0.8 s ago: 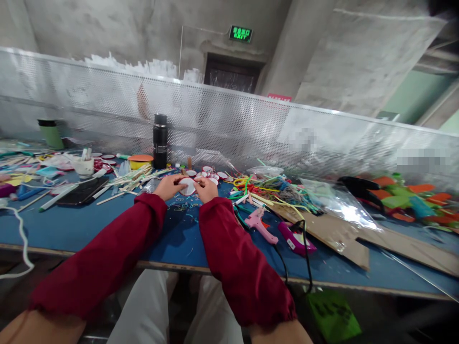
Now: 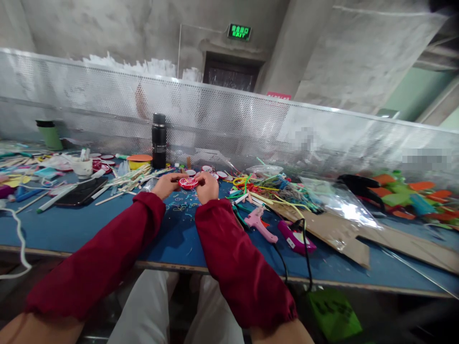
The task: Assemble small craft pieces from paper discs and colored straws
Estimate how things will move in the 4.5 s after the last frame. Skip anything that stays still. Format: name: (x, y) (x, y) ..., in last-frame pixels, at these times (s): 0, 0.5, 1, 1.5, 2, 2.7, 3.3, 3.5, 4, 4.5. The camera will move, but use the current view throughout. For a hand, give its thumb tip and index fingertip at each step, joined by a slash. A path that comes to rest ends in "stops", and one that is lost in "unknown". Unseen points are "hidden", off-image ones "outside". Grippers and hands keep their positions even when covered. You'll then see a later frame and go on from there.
white paper disc with red rim: (189, 183) (189, 179) (184, 190) (183, 192) (182, 193) (192, 182) (192, 182) (193, 183) (186, 189) (184, 191)
left hand: (186, 183)/(189, 177) (188, 185)/(186, 187) (185, 179)/(186, 177) (185, 182)/(184, 182) (186, 183)/(183, 183) (190, 192)/(193, 175) (190, 191)/(194, 177) (190, 191)/(194, 177) (184, 178)/(184, 179) (185, 180)/(182, 181)
right hand: (196, 182)/(194, 181) (195, 179)/(196, 178) (189, 185)/(190, 184) (189, 186)/(189, 186) (188, 187)/(188, 188) (199, 180)/(199, 176) (199, 180)/(199, 177) (199, 180)/(198, 177) (191, 184)/(191, 182) (190, 185)/(190, 184)

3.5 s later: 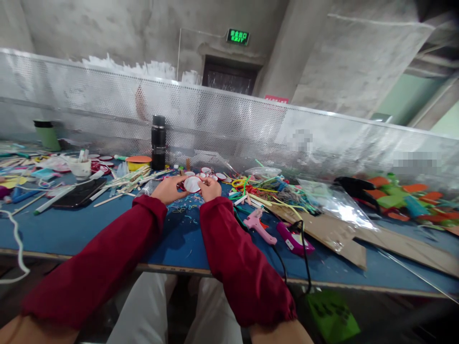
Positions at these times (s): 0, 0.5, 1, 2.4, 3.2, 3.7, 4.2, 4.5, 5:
white paper disc with red rim: (192, 184) (185, 191) (184, 192) (185, 192) (191, 189) (190, 189) (190, 189) (190, 188) (182, 193)
left hand: (190, 193)/(194, 179) (184, 180)/(184, 180) (185, 182)/(181, 183) (185, 182)/(186, 182) (188, 197)/(193, 184) (187, 197)/(193, 185) (189, 197)/(193, 185) (189, 196)/(192, 179) (187, 189)/(187, 182)
right hand: (199, 182)/(198, 179) (190, 185)/(190, 184) (189, 186)/(189, 185) (190, 186)/(190, 186) (197, 185)/(194, 182) (197, 185)/(194, 182) (197, 184)/(194, 183) (195, 183)/(194, 180) (189, 186)/(188, 185)

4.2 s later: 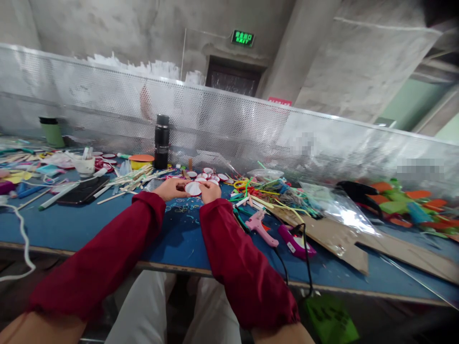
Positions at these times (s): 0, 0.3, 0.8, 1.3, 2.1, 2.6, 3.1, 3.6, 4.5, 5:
white paper disc with red rim: (193, 189) (192, 188) (185, 193) (183, 192) (169, 173) (169, 172) (170, 173) (171, 174) (174, 178) (173, 178)
left hand: (191, 197)/(195, 185) (192, 196)/(195, 179) (190, 189)/(190, 182) (187, 181)/(187, 185) (166, 165)/(168, 167) (165, 164)/(167, 166) (165, 164)/(167, 166) (168, 166)/(170, 168) (173, 170)/(173, 171) (173, 169)/(173, 172)
right hand: (200, 184)/(197, 183) (197, 183)/(197, 180) (192, 186)/(190, 185) (190, 188)/(189, 187) (157, 224)/(153, 214) (179, 201)/(179, 192) (181, 198)/(179, 191) (191, 195)/(189, 199) (198, 201)/(198, 202) (195, 195)/(197, 193)

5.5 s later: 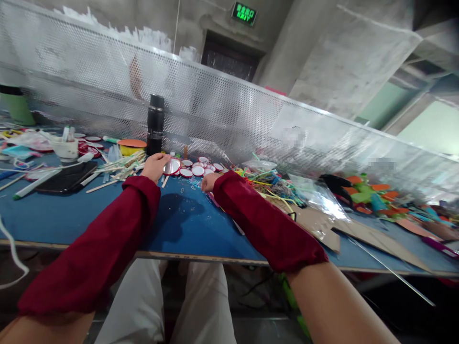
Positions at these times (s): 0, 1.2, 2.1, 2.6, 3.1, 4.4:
white paper disc with red rim: (171, 166) (171, 166) (167, 161) (164, 159) (176, 205) (176, 205)
short pale straw piece: (166, 181) (166, 181) hidden hidden (210, 172) (195, 184)
left hand: (172, 156)/(171, 159) (170, 156)/(171, 159) (164, 150)/(165, 153) (160, 149)/(163, 152) (170, 176)/(166, 177) (196, 183)/(186, 191)
right hand: (204, 190)/(202, 189) (187, 189)/(183, 187) (164, 182)/(165, 176) (173, 174)/(175, 171) (209, 177)/(207, 168) (191, 188)/(191, 194)

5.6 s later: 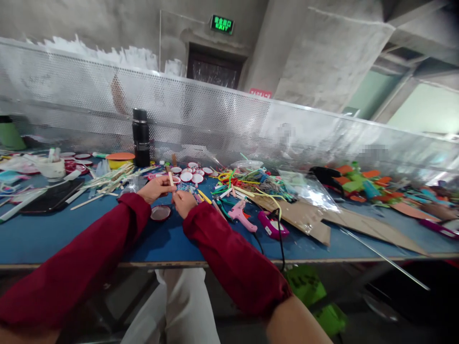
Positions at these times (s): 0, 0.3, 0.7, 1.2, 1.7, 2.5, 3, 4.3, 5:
left hand: (178, 191)/(178, 183) (169, 175)/(166, 181) (173, 182)/(174, 176) (173, 181)/(176, 176) (175, 186)/(175, 178) (172, 179)/(169, 178) (175, 192)/(177, 172) (177, 188)/(173, 186) (178, 188)/(175, 186)
right hand: (173, 193)/(172, 203) (164, 194)/(164, 204) (167, 195)/(166, 203) (170, 193)/(166, 202) (172, 192)/(166, 196) (219, 176)/(216, 181) (221, 202)/(220, 205) (224, 214)/(225, 218) (200, 202)/(202, 202)

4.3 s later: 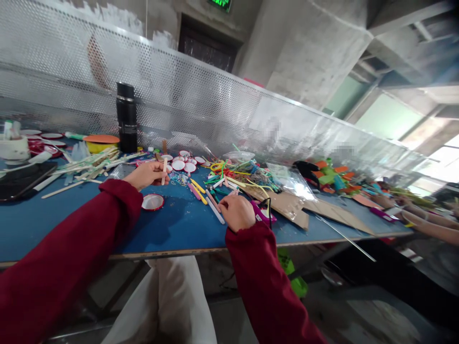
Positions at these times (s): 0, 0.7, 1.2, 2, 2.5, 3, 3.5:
short pale straw piece: (164, 171) (166, 171) (166, 172) (171, 190) (175, 203) (180, 180) (179, 166)
yellow pen-shaped craft knife: (198, 186) (198, 186) (195, 184) (197, 172) (200, 191) (207, 173) (198, 175)
left hand: (172, 175)/(168, 174) (173, 176)/(169, 174) (173, 176)/(169, 175) (177, 191)/(175, 185) (180, 200)/(178, 208) (185, 175)/(183, 177) (181, 168)/(182, 174)
right hand: (220, 203)/(221, 207) (194, 191)/(195, 192) (200, 182)/(201, 184) (202, 176)/(193, 168) (196, 184)/(195, 180) (196, 165)/(195, 163) (191, 168)/(193, 168)

